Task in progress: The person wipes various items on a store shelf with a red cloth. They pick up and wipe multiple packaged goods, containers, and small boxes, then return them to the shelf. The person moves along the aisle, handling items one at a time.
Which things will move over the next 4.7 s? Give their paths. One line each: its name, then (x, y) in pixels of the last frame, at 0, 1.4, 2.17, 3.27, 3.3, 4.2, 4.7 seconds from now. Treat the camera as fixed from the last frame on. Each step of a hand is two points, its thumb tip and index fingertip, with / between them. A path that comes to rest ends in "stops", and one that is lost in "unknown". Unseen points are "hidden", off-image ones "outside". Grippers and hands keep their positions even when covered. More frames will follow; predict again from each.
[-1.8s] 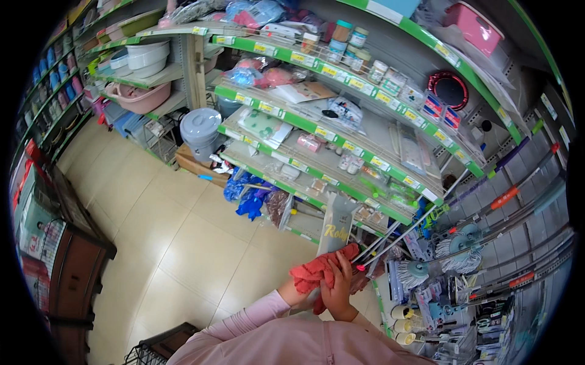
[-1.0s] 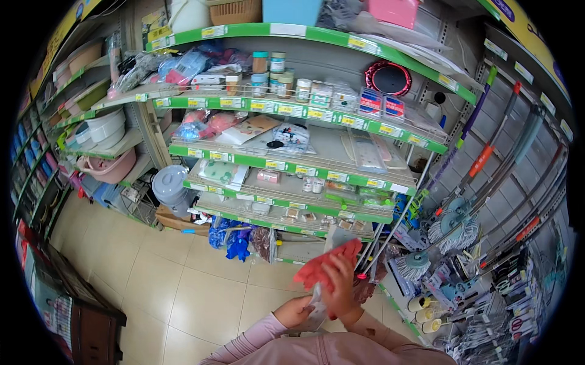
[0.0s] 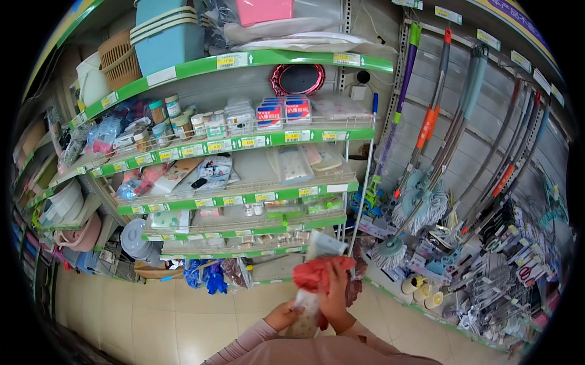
red cloth: (318, 273) (289, 259) (285, 249) (292, 238) (290, 237) (277, 207) (271, 205)
long gray and white Roliya packet: (314, 283) (267, 203) (292, 165) stops
sailboat-print packet with black hook: (214, 172) (214, 172) (214, 172) (241, 191) (244, 191) (263, 198) (265, 199)
left hand: (303, 309)/(307, 306) (262, 227)/(260, 219) (262, 162)/(258, 153) (226, 203)/(233, 193) (229, 204)/(236, 194) (252, 208)/(261, 210) (259, 217)/(269, 215)
right hand: (319, 284)/(328, 266) (299, 265)/(296, 249) (291, 253)/(291, 243) (295, 238)/(298, 229) (294, 236)/(297, 228) (273, 216)/(284, 200) (263, 219)/(265, 199)

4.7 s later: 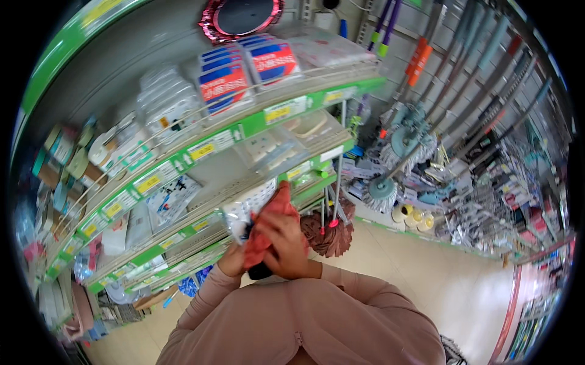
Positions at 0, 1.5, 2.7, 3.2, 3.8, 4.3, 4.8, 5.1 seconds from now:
red cloth: (269, 226) (321, 242) (308, 236) (310, 233) (297, 244) (318, 239) (300, 278) (308, 256)
sailboat-print packet with black hook: (250, 213) (321, 213) (310, 203) (300, 205) (285, 213) (302, 213) (295, 224) (258, 183)
left hand: (254, 241)/(261, 226) (310, 242)/(323, 238) (296, 225)/(314, 221) (289, 239)/(299, 229) (275, 224)/(297, 226) (288, 221)/(309, 223) (266, 211)/(283, 207) (226, 171)/(244, 165)
right hand: (266, 248)/(259, 225) (323, 235)/(350, 221) (291, 258)/(306, 230) (278, 266)/(289, 238) (284, 271)/(282, 252) (302, 270)/(302, 251) (306, 268)/(304, 252) (314, 257)/(314, 241)

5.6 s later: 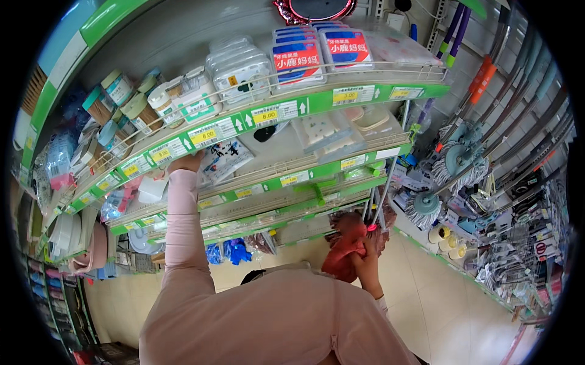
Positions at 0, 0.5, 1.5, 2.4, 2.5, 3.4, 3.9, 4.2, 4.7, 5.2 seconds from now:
red cloth: (345, 251) (352, 247) (423, 320) outside (301, 363) outside outside outside outside outside
sailboat-print packet with black hook: (224, 160) (225, 157) (319, 317) (283, 348) (292, 360) outside outside outside outside outside
left hand: (203, 147)/(192, 137) (204, 147)/(199, 136) (306, 315)/(312, 295) outside/(304, 352) outside/(302, 359) outside outside outside outside outside
right hand: (353, 255)/(357, 241) (359, 245)/(362, 231) (442, 306)/(439, 300) outside/(295, 362) outside/(297, 355) outside outside outside outside outside

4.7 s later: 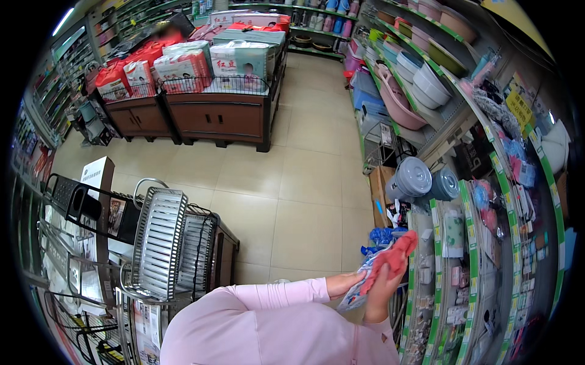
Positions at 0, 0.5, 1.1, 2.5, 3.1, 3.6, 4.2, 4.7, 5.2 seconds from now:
red cloth: (389, 261) (376, 236) (362, 213) (297, 194) (319, 203) (299, 211) (275, 297) (348, 293) (318, 282)
sailboat-print packet with black hook: (362, 281) (349, 272) (340, 252) (303, 242) (314, 240) (301, 239) (246, 272) (354, 300) (354, 287)
left hand: (365, 271)/(376, 277) (352, 255)/(366, 260) (333, 241)/(355, 244) (297, 215)/(319, 213) (309, 217)/(332, 218) (290, 219)/(312, 214) (244, 283)/(267, 271) (344, 320)/(359, 309) (347, 305)/(356, 285)
right hand: (385, 265)/(399, 254) (370, 243)/(389, 227) (351, 226)/(370, 203) (301, 202)/(299, 185) (321, 214)/(322, 198) (304, 226)/(304, 205) (277, 304)/(271, 291) (354, 266)/(350, 251) (344, 280)/(326, 276)

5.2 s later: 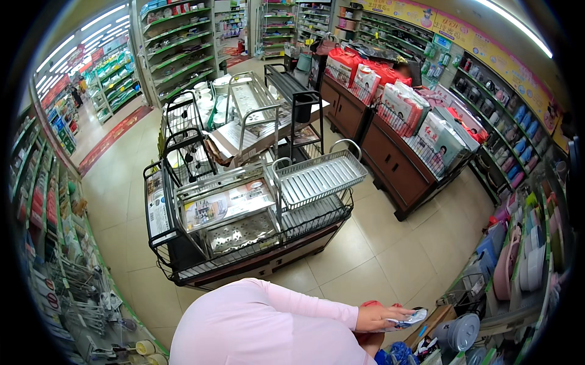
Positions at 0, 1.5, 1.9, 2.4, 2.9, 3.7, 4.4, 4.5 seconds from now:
red cloth: (373, 308) (431, 359) outside hidden outside outside outside outside
sailboat-print packet with black hook: (408, 318) (445, 350) outside hidden outside hidden hidden hidden
left hand: (392, 325)/(407, 320) (434, 351)/(426, 360) outside outside outside unknown
right hand: (389, 322)/(381, 310) (423, 349)/(434, 355) outside outside unknown

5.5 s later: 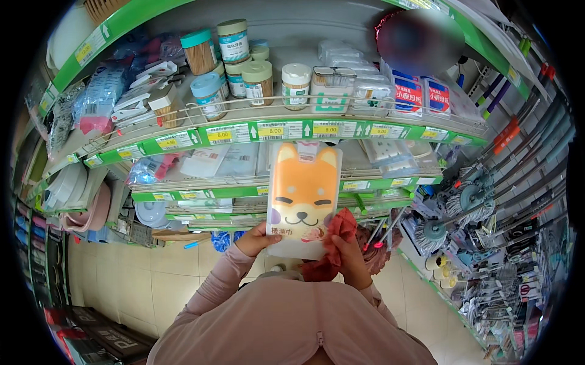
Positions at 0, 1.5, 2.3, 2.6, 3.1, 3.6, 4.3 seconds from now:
red cloth: (335, 242) (291, 235) (301, 214) (322, 188) (290, 254) (331, 250) (325, 248)
orange cartoon-dog bath scrubber packet: (303, 199) (321, 200) (299, 196) (302, 223) (259, 189) (281, 150) (281, 150)
left hand: (280, 239)/(286, 225) (303, 212)/(292, 202) (279, 209)/(291, 203) (284, 224)/(291, 217) (235, 186)/(241, 182) (245, 126)/(241, 117) (209, 140)/(209, 133)
right hand: (334, 235)/(332, 221) (284, 254)/(273, 240) (307, 238)/(295, 220) (326, 220)/(327, 195) (310, 257)/(302, 247) (342, 248)/(339, 241) (335, 246)/(332, 237)

